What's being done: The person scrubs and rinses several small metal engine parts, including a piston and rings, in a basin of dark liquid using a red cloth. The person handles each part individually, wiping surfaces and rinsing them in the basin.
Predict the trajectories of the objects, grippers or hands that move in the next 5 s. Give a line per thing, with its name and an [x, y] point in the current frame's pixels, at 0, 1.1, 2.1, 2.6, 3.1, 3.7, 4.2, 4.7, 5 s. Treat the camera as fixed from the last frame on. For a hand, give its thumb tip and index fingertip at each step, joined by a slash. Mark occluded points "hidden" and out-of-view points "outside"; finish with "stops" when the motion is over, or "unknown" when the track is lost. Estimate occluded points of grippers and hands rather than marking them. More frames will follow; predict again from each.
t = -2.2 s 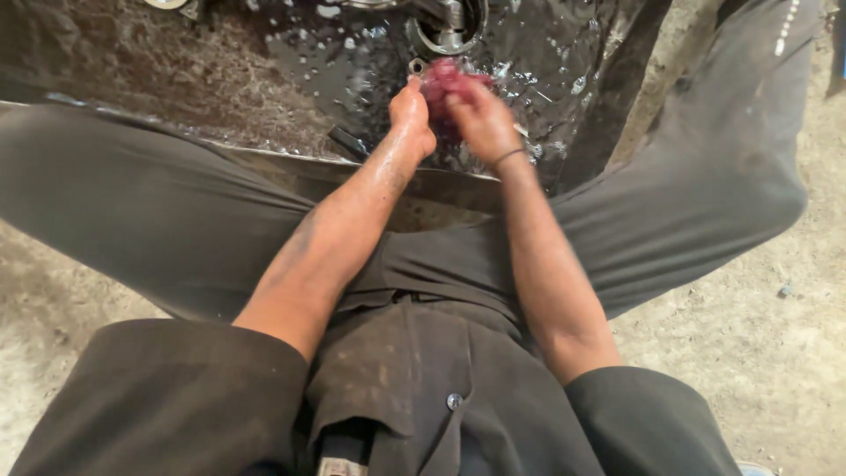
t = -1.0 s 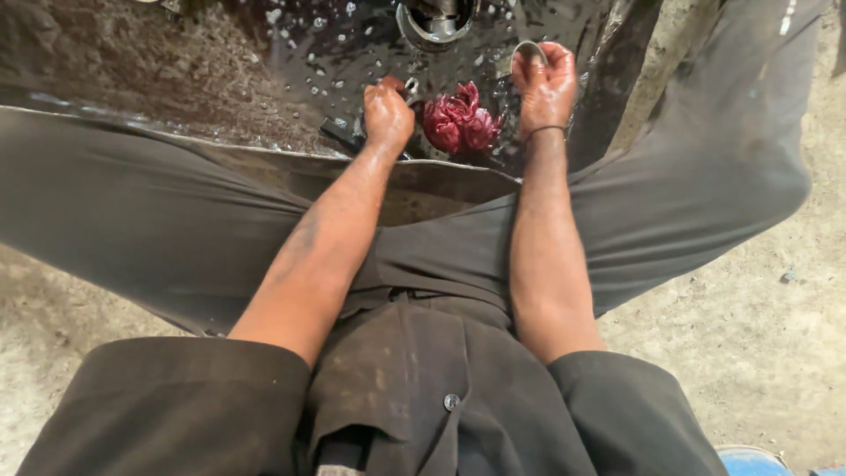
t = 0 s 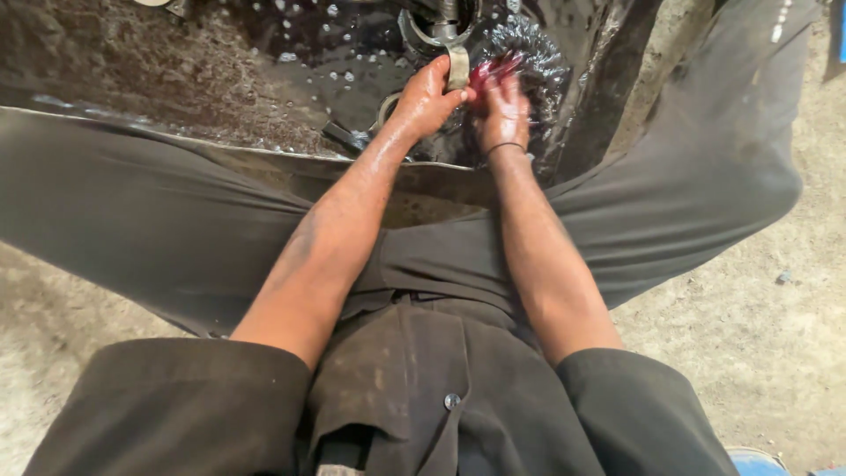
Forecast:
red cloth: [494, 77] [501, 91] [506, 41] [542, 29] [514, 77] [543, 71] [505, 63] [531, 54] [544, 76]
curved metal bearing shell: [457, 67] [493, 47] [461, 22] [494, 48] [478, 38] [507, 74] [478, 34] [505, 50] [494, 30]
left hand: [468, 95]/[466, 73] [489, 82]/[508, 70] [468, 31]/[484, 31] [483, 49]/[499, 54] [485, 52]/[494, 44] [504, 89]/[516, 78] [480, 47]/[479, 19] [512, 59]/[522, 48] [508, 47]/[520, 45]
right hand: [486, 95]/[489, 80] [491, 98]/[502, 81] [522, 43]/[518, 24] [539, 32]/[540, 28] [525, 70]/[521, 58] [573, 45]/[548, 45] [509, 54]/[495, 46] [537, 46]/[523, 44] [564, 61]/[550, 50]

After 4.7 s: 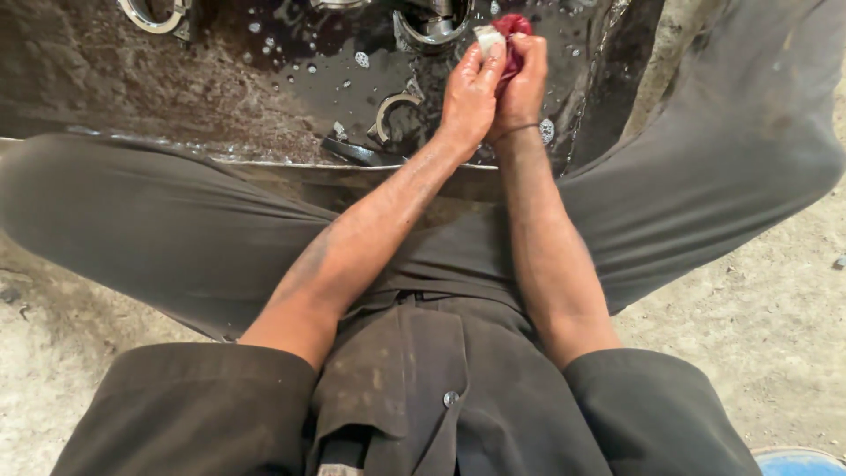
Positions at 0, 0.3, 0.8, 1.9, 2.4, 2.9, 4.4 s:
red cloth: [512, 42] [531, 62] [495, 76] stops
curved metal bearing shell: [490, 41] [476, 23] [488, 90] [559, 41] [542, 24] [553, 18] [448, 36]
metal connecting rod cap: [391, 106] [391, 106] [391, 106] [459, 56] [422, 45] [409, 67] [423, 86]
left hand: [498, 49]/[508, 38] [491, 38]/[505, 34] [484, 104]/[481, 89] [469, 54]/[485, 37] outside/[455, 10] [410, 7]/[459, 53] [427, 12]/[463, 41]
right hand: [522, 34]/[507, 33] [553, 46]/[539, 36] [498, 66]/[496, 63] [562, 23]/[576, 16] [549, 17]/[561, 1] [558, 13]/outside [455, 14]/[468, 14]

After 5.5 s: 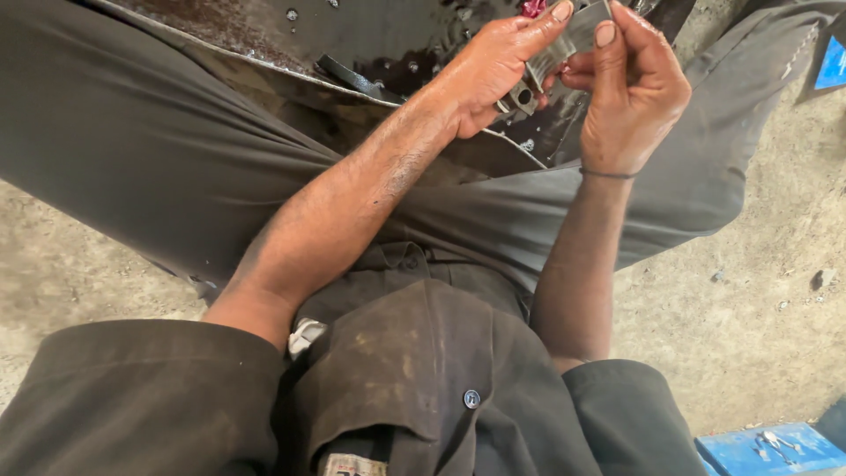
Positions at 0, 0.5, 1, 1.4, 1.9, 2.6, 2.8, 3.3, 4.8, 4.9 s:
curved metal bearing shell: [571, 40] [568, 48] [567, 52] [564, 55] [559, 60] [562, 69] [558, 72] [557, 82] hidden hidden
metal connecting rod cap: [531, 82] [534, 86] [538, 85] [542, 88] [550, 91] [570, 82] [573, 86] [565, 105] [617, 32] [616, 27]
left hand: [562, 6]/[572, 47] [562, 3]/[578, 57] [554, 1]/[580, 55] [556, 7]/[576, 58] [564, 17]/[577, 57] [577, 20]/[586, 60] [586, 24]/[589, 65] [580, 30]/[602, 33] [531, 76]/[518, 66] [525, 106]/[510, 87]
right hand: [604, 24]/[610, 9] [614, 32]/[622, 25] [613, 35]/[618, 26] [613, 34]/[614, 28] [606, 40]/[609, 38] [651, 43]/[585, 66] [635, 47]/[588, 48] [602, 46]/[582, 51] [593, 21]/[616, 22] [589, 27]/[618, 26]

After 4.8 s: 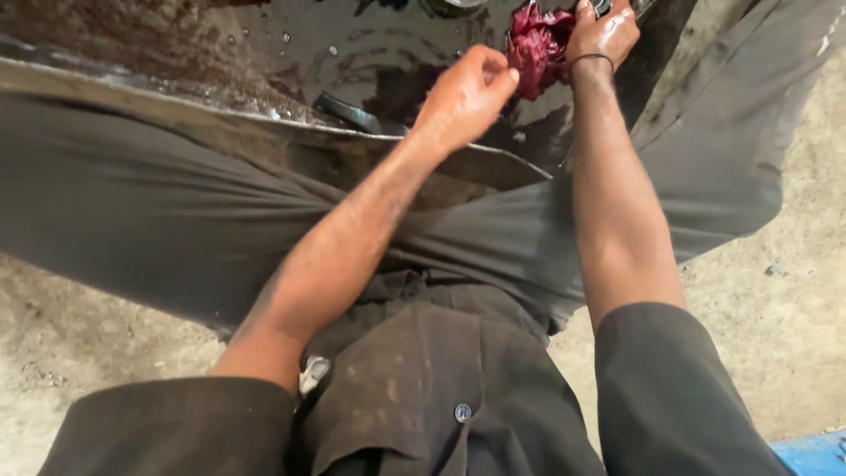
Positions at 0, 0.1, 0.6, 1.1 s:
metal connecting rod cap: [599, 5] outside outside outside
piston with connecting rod: [457, 5] [457, 5] outside outside
left hand: [513, 68]/[501, 60] [513, 99]/[497, 82] [468, 23]/[452, 23] outside
right hand: outside [584, 2]/outside [460, 91]/[468, 47] [478, 79]/[498, 62]

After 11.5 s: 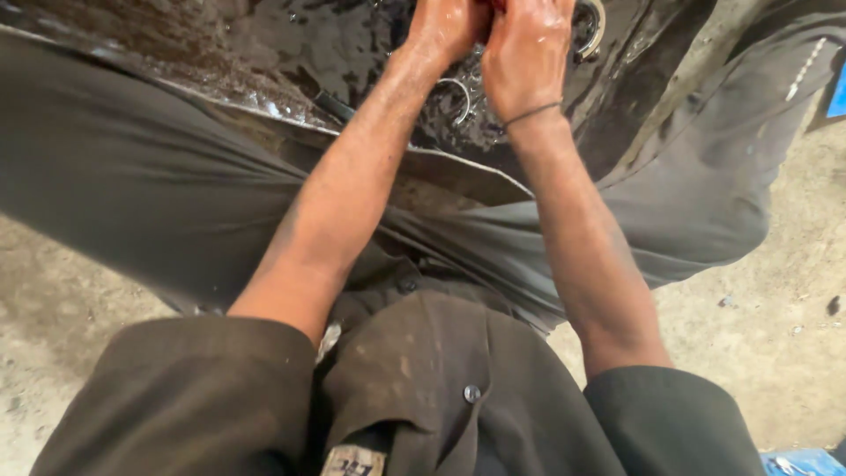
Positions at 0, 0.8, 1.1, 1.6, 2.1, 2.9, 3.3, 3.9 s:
red cloth: [494, 7] [510, 51] [528, 55] outside outside [530, 64] outside outside
left hand: outside/[485, 6] [492, 5]/outside [500, 6]/outside [491, 10]/outside [496, 8]/outside [499, 11]/outside [497, 16]/outside outside
right hand: [501, 10]/[497, 4] [484, 88]/[492, 58] [528, 52]/[532, 34] outside outside [534, 59]/[553, 41] outside [493, 16]/outside

